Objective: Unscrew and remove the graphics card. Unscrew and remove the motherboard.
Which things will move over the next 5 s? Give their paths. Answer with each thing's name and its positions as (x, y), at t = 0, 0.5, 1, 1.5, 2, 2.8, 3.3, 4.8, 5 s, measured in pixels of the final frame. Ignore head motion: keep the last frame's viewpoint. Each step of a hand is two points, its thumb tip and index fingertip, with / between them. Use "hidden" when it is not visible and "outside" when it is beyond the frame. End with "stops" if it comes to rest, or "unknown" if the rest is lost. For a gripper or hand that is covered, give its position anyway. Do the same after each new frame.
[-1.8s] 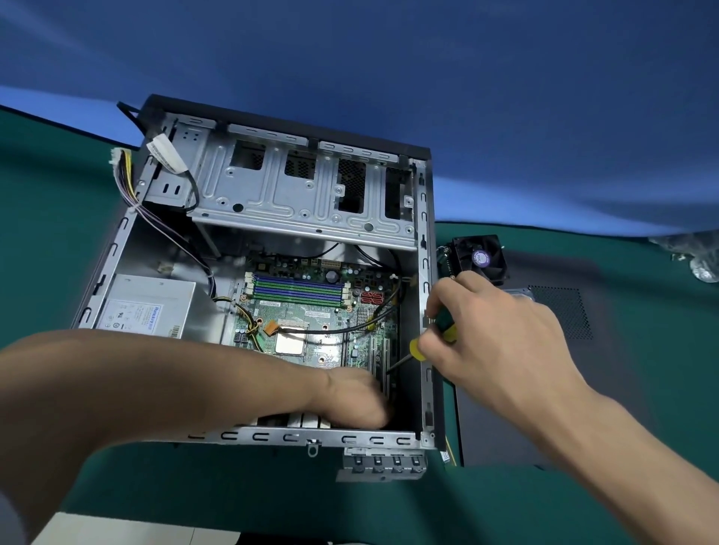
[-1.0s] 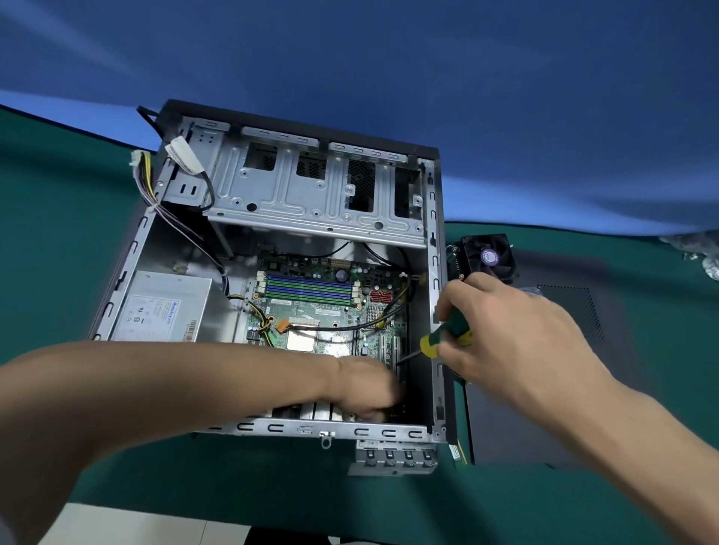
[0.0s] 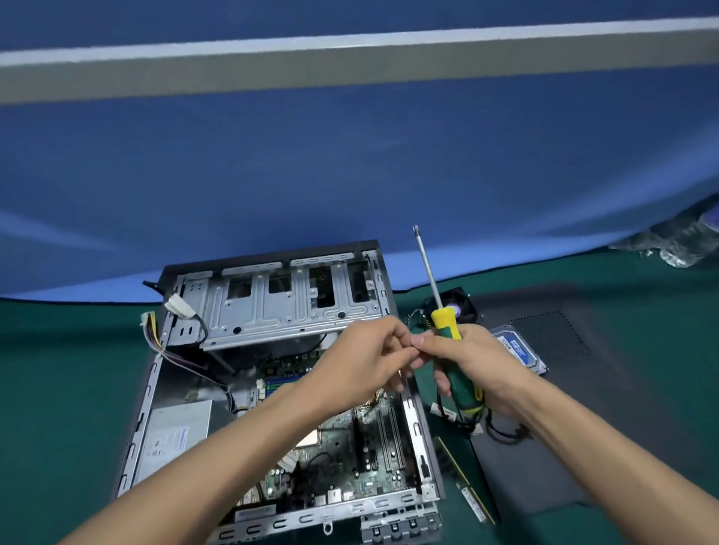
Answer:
yellow and green screwdriver: (445, 320) (481, 330) (418, 349) (415, 356) (437, 341) (384, 321) (355, 358) (348, 363) (346, 362)
small silver screw: (412, 344) (448, 347) hidden hidden hidden hidden hidden hidden hidden
left hand: (415, 351)/(412, 354) (427, 319)/(426, 324) (411, 322)/(408, 326) (411, 322)/(410, 328) (412, 323)/(416, 307) (346, 350)/(352, 341) (325, 390)/(334, 380) (327, 388)/(345, 372) (328, 387)/(349, 369)
right hand: (407, 339)/(410, 357) (446, 348)/(448, 348) (413, 355)/(417, 365) (415, 361)/(418, 368) (425, 347)/(427, 357) (392, 291)/(413, 296) (356, 329)/(372, 329) (341, 325)/(364, 325) (336, 314)/(372, 335)

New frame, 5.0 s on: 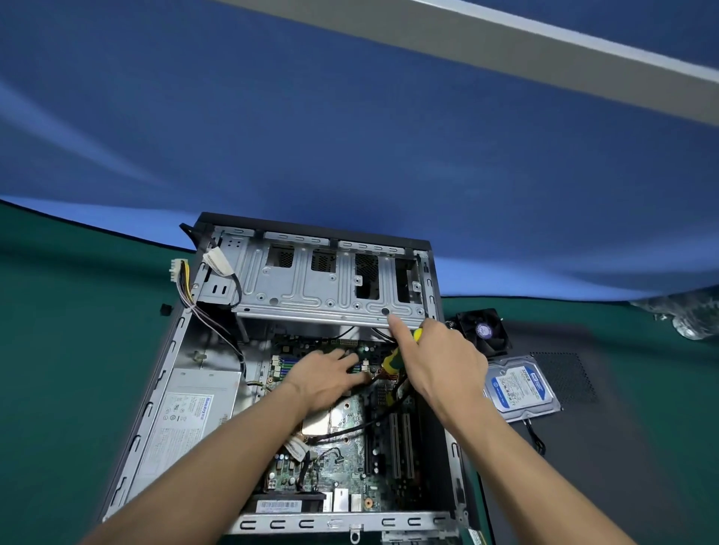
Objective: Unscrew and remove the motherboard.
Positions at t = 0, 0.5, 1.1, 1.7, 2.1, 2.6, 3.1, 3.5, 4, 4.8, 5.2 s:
left hand: (347, 380)/(371, 366) (342, 396)/(360, 350) (342, 392)/(361, 349) (341, 390)/(361, 348) (342, 388)/(364, 347) (343, 383)/(370, 352) (342, 387)/(360, 344) (352, 385)/(369, 352) (360, 381)/(372, 361) stops
right hand: (394, 313)/(422, 342) (381, 346)/(396, 325) (380, 331)/(395, 329) (385, 355)/(392, 334) (401, 339)/(409, 330) (390, 324)/(407, 331) (387, 326)/(403, 322) (393, 329)/(397, 325) (396, 339)/(401, 328) (388, 328)/(397, 328) (393, 350)/(397, 329)

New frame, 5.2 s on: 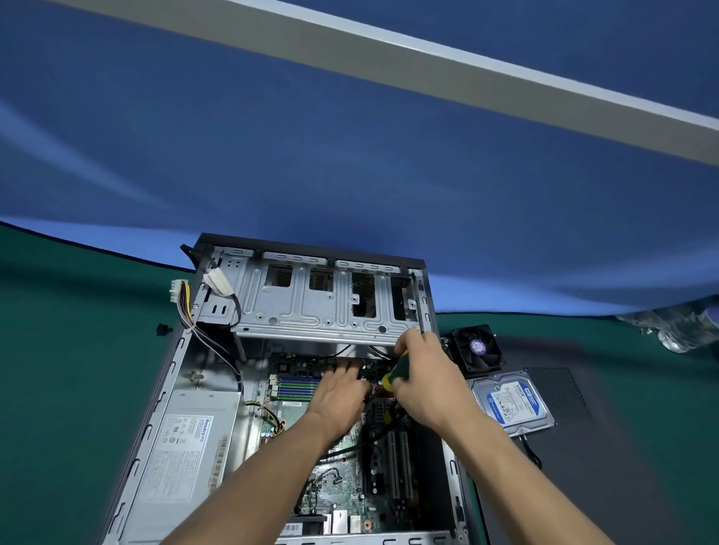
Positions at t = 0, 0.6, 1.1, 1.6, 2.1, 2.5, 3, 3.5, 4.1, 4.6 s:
yellow and green screwdriver: (390, 382) (421, 380) (411, 393) (435, 361) (513, 360) (515, 375) (480, 389) (440, 390) (476, 382) (449, 384)
small silver screw: hidden hidden (374, 380) (368, 335) (463, 351) (486, 368) (458, 388) hidden hidden hidden
left hand: (356, 397)/(366, 379) (361, 388)/(366, 381) (371, 378)/(370, 398) (373, 332)/(377, 343) (461, 349)/(467, 358) (480, 367)/(483, 373) (457, 358)/(454, 373) (442, 364)/(446, 381) (454, 368)/(454, 347) (409, 391)/(409, 377)
right hand: (391, 367)/(395, 347) (425, 361)/(425, 355) (436, 388)/(437, 364) (439, 370)/(439, 348) (478, 359)/(486, 363) (485, 369)/(494, 375) (456, 386)/(461, 393) (444, 395)/(441, 399) (461, 387)/(472, 398) (454, 395)/(461, 384)

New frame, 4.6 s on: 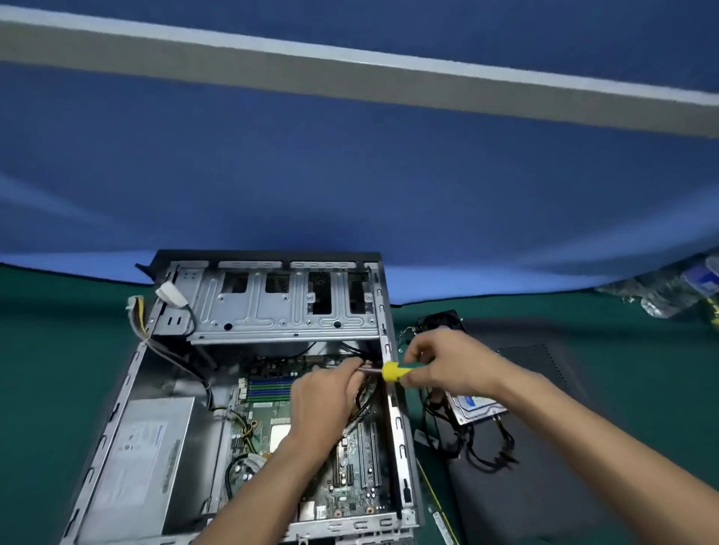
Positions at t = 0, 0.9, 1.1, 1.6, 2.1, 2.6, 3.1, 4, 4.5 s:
yellow and green screwdriver: (392, 371) (361, 366) (361, 367) (361, 369) (361, 369) (359, 372) (362, 367) (357, 372) (356, 365)
left hand: (364, 381)/(363, 368) (371, 414)/(380, 410) (359, 430)/(374, 423) (366, 413)/(372, 416) (363, 419)/(375, 418) (361, 418)/(374, 415) (346, 412)/(360, 412) (361, 394)/(362, 384) (360, 392)/(364, 385)
right hand: (398, 381)/(404, 370) (358, 343)/(366, 339) (356, 345)/(362, 340) (355, 348)/(363, 341) (356, 348)/(365, 343) (350, 341)/(367, 341) (354, 341)/(364, 335) (360, 359)/(353, 340) (353, 356)/(348, 340)

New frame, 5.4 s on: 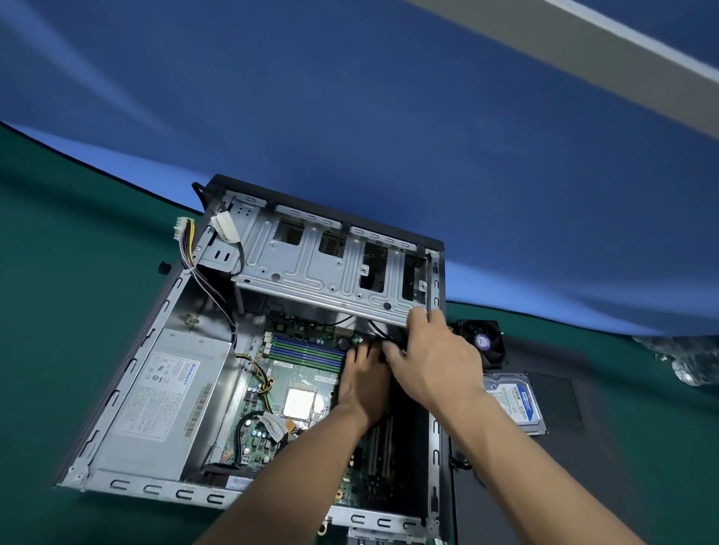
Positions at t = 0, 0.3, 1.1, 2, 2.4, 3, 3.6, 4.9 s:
yellow and green screwdriver: (407, 359) (407, 360) hidden hidden hidden (437, 364) (435, 369) (433, 368)
left hand: (385, 375)/(386, 360) (386, 381)/(388, 364) (384, 377)/(388, 370) (382, 377)/(387, 372) (385, 374)/(393, 370) (384, 381)/(392, 381) (381, 376)/(396, 367) (390, 370)/(392, 359)
right hand: (395, 334)/(411, 319) (409, 331)/(420, 315) (403, 344)/(413, 321) (408, 343)/(408, 324) (411, 344)/(415, 326) (437, 356)/(443, 341) (440, 362)/(445, 350) (443, 394)/(444, 365)

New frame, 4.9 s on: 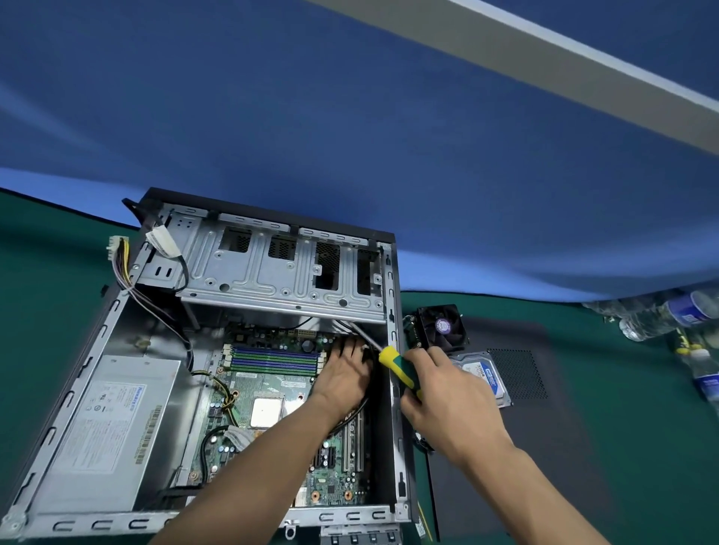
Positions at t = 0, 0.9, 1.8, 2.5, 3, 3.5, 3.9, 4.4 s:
yellow and green screwdriver: (390, 357) (388, 370) (402, 363) (463, 350) (446, 359) (442, 358) (414, 375) (403, 367)
small silver screw: hidden hidden (360, 367) (433, 344) (432, 351) (426, 353) hidden hidden
left hand: (357, 366)/(359, 355) (343, 367)/(352, 366) (356, 363)/(357, 364) (434, 345)/(448, 350) (424, 343)/(438, 355) (426, 340)/(422, 354) (410, 344)/(414, 353) (408, 342)/(415, 349)
right hand: (401, 381)/(400, 353) (395, 382)/(406, 372) (384, 364)/(409, 372) (428, 347)/(439, 339) (429, 356)/(428, 361) (427, 352)/(431, 369) (411, 376)/(407, 387) (411, 379)/(405, 380)

